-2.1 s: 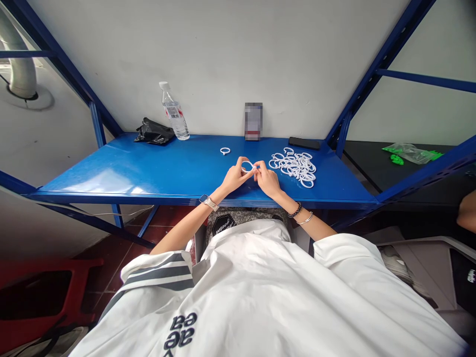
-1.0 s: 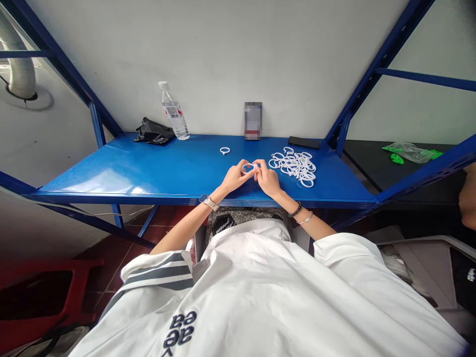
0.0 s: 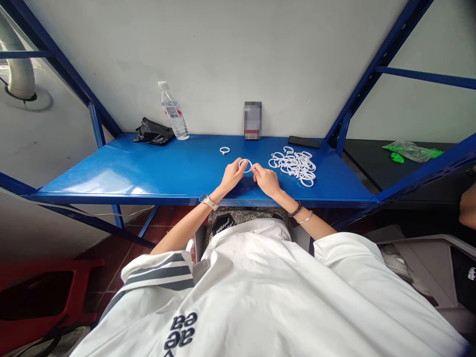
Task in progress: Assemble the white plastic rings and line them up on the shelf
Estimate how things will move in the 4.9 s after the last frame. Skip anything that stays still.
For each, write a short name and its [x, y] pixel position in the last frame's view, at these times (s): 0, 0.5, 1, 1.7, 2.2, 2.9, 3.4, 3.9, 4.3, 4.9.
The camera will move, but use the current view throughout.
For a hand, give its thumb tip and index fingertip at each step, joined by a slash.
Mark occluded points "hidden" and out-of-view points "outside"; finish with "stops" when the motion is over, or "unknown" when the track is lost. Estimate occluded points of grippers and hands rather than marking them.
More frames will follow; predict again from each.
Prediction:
left hand: [249, 160]/[245, 169] [255, 168]/[251, 164] [255, 166]/[248, 165] [250, 162]/[246, 171] [246, 158]/[241, 176] stops

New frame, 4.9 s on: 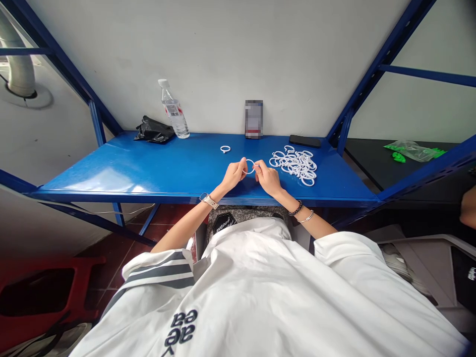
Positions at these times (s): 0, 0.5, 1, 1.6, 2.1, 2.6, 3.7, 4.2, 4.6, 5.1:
left hand: [247, 156]/[244, 175] [257, 166]/[250, 181] [254, 162]/[250, 177] [247, 155]/[244, 172] [253, 161]/[252, 165] [257, 166]/[258, 165] stops
right hand: [254, 165]/[251, 168] [259, 161]/[254, 163] [259, 162]/[252, 156] [250, 172]/[250, 175] [252, 172]/[252, 177] [255, 169]/[253, 170] [255, 168]/[250, 170] [255, 168]/[251, 171] stops

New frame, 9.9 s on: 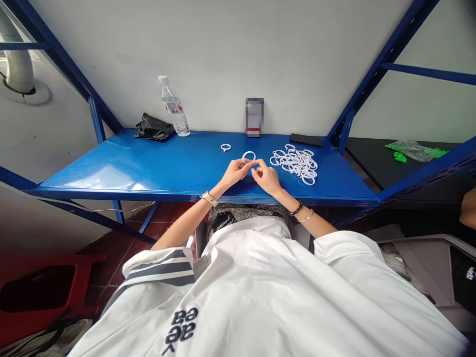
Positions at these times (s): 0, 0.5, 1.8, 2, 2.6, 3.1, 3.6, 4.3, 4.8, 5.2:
white plastic ring: [248, 157] [249, 157] [254, 162] stops
left hand: [256, 162]/[255, 167] [257, 162]/[253, 168] [250, 155]/[245, 168] [249, 155]/[244, 170] [256, 161]/[252, 172] stops
right hand: [252, 169]/[250, 166] [253, 170]/[252, 167] [258, 160]/[256, 170] [259, 159]/[257, 171] [265, 157]/[259, 166] [266, 156]/[257, 157] [262, 158]/[257, 153] [260, 160]/[255, 152] [259, 160]/[256, 151] [260, 159]/[255, 155]

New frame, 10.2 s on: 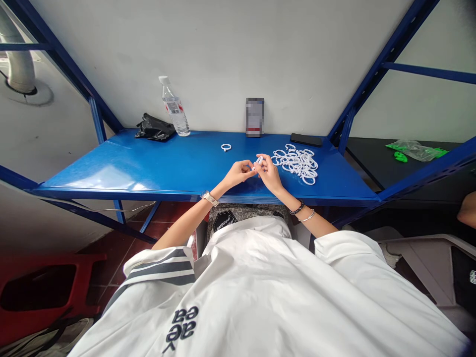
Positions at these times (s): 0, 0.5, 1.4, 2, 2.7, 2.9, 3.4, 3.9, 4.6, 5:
left hand: [262, 170]/[251, 173] [262, 167]/[253, 172] [260, 166]/[256, 173] [257, 163]/[254, 170] [253, 157]/[247, 164] [251, 155]/[248, 164] [261, 168]/[257, 178] [262, 176]/[260, 157] [262, 174]/[261, 159] [262, 170]/[259, 165]
right hand: [254, 162]/[255, 157] [257, 160]/[254, 153] [261, 158]/[257, 155] [258, 161]/[255, 154] [251, 166]/[252, 175] [253, 163]/[255, 173] [263, 157]/[262, 166] [263, 157]/[261, 164] [262, 158]/[259, 166] [252, 167]/[255, 176]

